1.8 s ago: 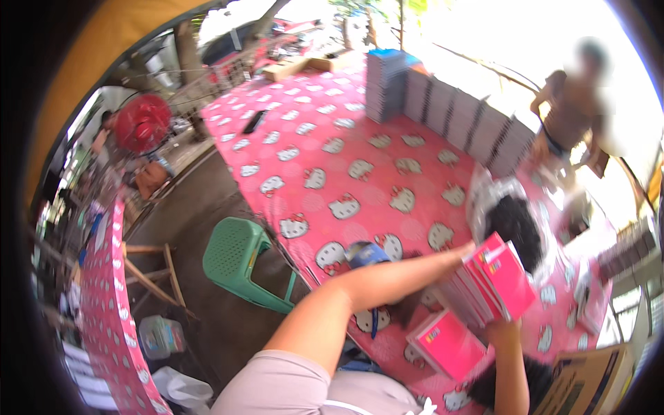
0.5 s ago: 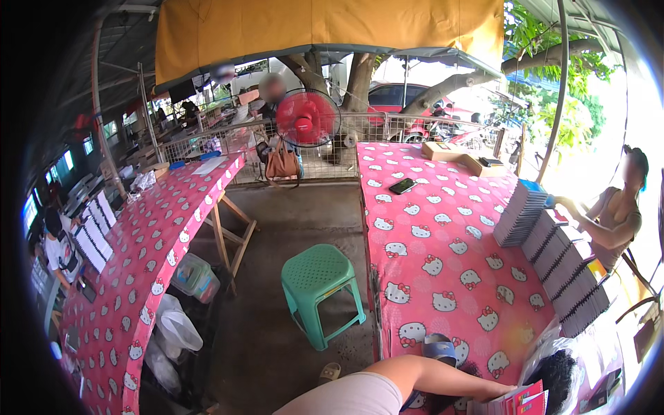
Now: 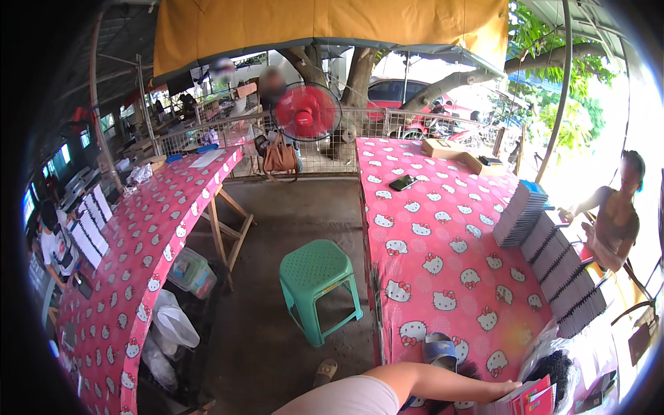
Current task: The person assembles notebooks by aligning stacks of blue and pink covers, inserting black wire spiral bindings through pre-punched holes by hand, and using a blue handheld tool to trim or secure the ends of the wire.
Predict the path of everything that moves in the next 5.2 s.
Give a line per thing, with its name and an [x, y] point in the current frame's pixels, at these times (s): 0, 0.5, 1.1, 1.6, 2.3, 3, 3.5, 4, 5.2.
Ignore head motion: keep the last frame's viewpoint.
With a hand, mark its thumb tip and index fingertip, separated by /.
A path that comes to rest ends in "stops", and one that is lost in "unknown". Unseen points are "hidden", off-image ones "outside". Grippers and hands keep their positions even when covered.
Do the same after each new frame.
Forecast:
tall stack of pink notebooks: [524, 400] [532, 359] [458, 286] [462, 282] [460, 275] [456, 269] stops
left hand: [535, 393]/[527, 404] [524, 326]/[526, 345] [459, 268]/[468, 278] [467, 266]/[474, 278] [464, 251]/[474, 273] [423, 254]/[424, 258] [411, 322]/[417, 318] [464, 399]/[459, 395] outside/[439, 414]

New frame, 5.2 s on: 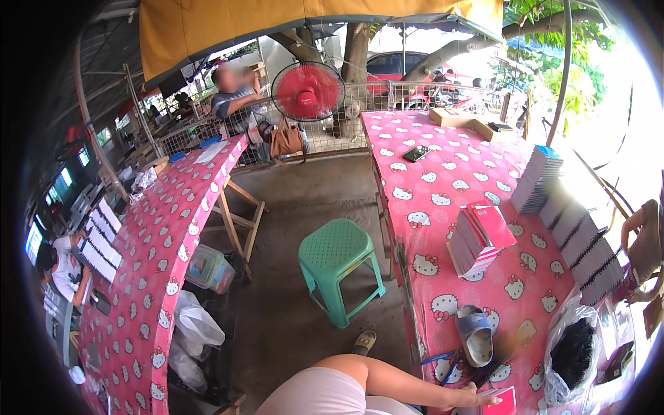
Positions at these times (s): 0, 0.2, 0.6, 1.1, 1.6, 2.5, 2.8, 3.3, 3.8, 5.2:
short stack of pink notebooks: [494, 403] [494, 404] [495, 405] [496, 407] outside [468, 331] [432, 270] [441, 260] [444, 256] [444, 256]
left hand: [499, 400]/[471, 389] [498, 401]/[469, 392] [498, 397]/[475, 390] [499, 398]/[475, 388] [499, 410]/[487, 393] [442, 316]/[449, 313] [413, 260]/[422, 271] [434, 249]/[436, 257] [464, 235]/[482, 205] [465, 249]/[488, 213]

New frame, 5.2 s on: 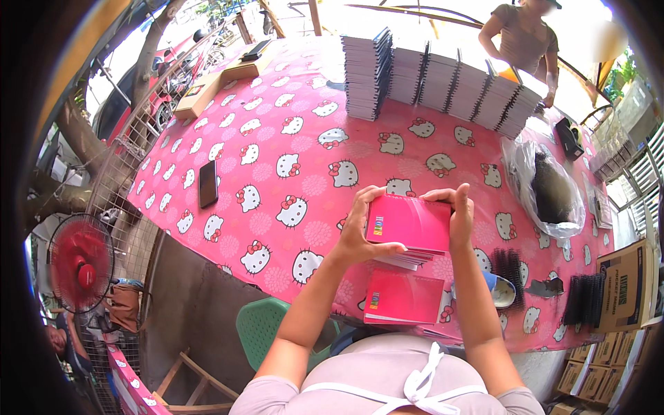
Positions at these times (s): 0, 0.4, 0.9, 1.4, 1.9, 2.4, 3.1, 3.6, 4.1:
tall stack of pink notebooks: [408, 230] [414, 250] stops
short stack of pink notebooks: [404, 298] [404, 298] [412, 298] [422, 302] [458, 217] [433, 190] [430, 222] stops
blue slipper: [495, 289] [495, 289] [495, 289] [495, 289] [495, 289] [495, 289] [495, 289] [495, 289] [476, 238]
left hand: [400, 252]/[376, 182] [335, 258]/[332, 240] [365, 259]/[388, 273] [395, 284]/[379, 276] [429, 183]/[422, 183] [396, 151]/[388, 150] unknown
right hand: [467, 185]/[428, 199] [477, 272]/[463, 260] [437, 295]/[426, 285] [444, 297]/[434, 291] [503, 206]/[470, 202] [492, 176]/[482, 173] unknown

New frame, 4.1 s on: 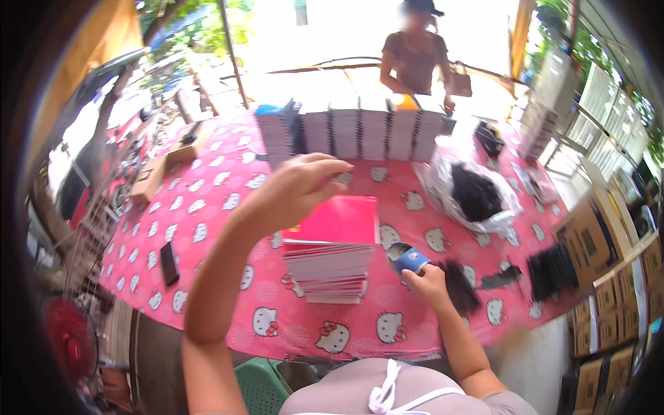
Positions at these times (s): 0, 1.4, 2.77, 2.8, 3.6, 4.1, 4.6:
blue slipper: [411, 261] [407, 272] [407, 272] [407, 272] [407, 272] [474, 177] [422, 144]
single pink notebook: [334, 220] [347, 209] [350, 209] [350, 208] [345, 213] [356, 215] [350, 214]
black spiral coil: hidden hidden [426, 187] [426, 186] [421, 183] [420, 198] [413, 188]
left hand: [341, 191]/[345, 166] [342, 194]/[340, 181] [367, 191]/[347, 186] [367, 191]/[347, 185] [351, 197]/[340, 184] [361, 202]/[347, 185] [361, 192]/[347, 184]
right hand: [406, 275]/[410, 275] [457, 254]/[466, 248] [405, 191]/[399, 184] [405, 190]/[398, 185] [401, 268]/[422, 263] [435, 188]/[433, 173] [405, 173]/[397, 140]

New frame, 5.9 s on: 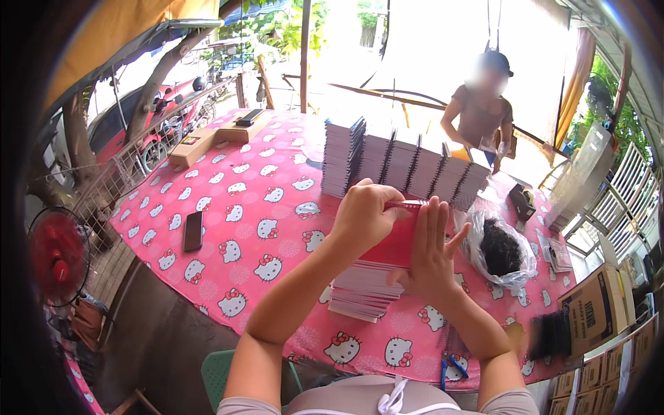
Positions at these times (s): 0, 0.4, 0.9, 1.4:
blue slipper: hidden hidden [421, 268] [440, 197]
single pink notebook: [394, 233] [409, 235] stops
black spiral coil: [452, 209] [464, 215] [468, 232] [453, 225]
left hand: [403, 211]/[400, 198] [408, 221]/[404, 207] [416, 229]/[404, 217] [414, 224]/[402, 212]
right hand: [385, 256]/[428, 198] [392, 313]/[423, 266] [427, 281]/[433, 263] [449, 210]/[442, 186]

